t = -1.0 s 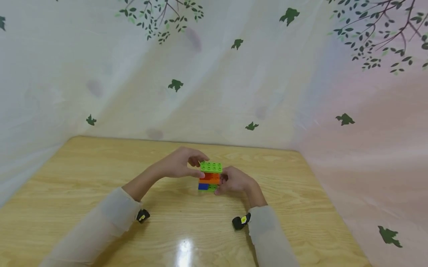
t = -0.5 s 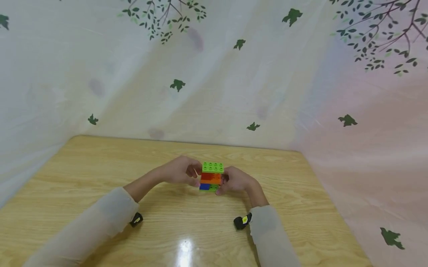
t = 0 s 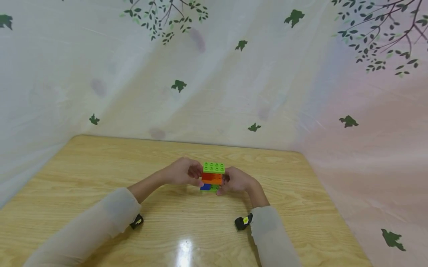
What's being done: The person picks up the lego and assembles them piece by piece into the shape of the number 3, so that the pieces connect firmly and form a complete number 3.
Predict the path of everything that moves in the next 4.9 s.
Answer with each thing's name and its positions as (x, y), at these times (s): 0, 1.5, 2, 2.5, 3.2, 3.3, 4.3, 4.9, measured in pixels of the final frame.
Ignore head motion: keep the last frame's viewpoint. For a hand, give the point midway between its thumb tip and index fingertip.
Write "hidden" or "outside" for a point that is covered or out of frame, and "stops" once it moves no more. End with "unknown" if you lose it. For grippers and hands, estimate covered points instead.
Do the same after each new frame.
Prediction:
multicolored lego brick assembly: (213, 177) (210, 177) (211, 176) (210, 175) (210, 169) stops
left hand: (204, 180) (202, 180) (202, 180) (203, 176) (204, 168) stops
right hand: (217, 188) (220, 179) (218, 180) (217, 177) (219, 169) (219, 169) stops

